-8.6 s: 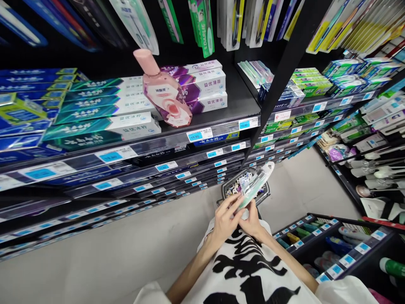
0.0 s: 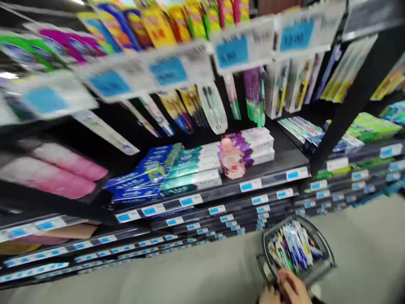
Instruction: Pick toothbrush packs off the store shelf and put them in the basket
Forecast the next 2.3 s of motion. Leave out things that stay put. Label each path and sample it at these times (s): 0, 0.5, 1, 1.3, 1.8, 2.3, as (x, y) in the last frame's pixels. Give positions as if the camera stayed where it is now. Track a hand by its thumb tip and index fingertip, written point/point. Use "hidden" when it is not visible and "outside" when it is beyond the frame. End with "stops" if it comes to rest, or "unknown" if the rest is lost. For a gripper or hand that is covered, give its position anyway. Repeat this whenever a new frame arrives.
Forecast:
left hand: outside/(288, 292) outside/(290, 296) (278, 281)/(277, 280) (268, 281)/(267, 280) (272, 266)/(273, 266) (268, 253)/(268, 253)
right hand: (280, 274)/(277, 275) outside/(311, 301) outside outside outside outside

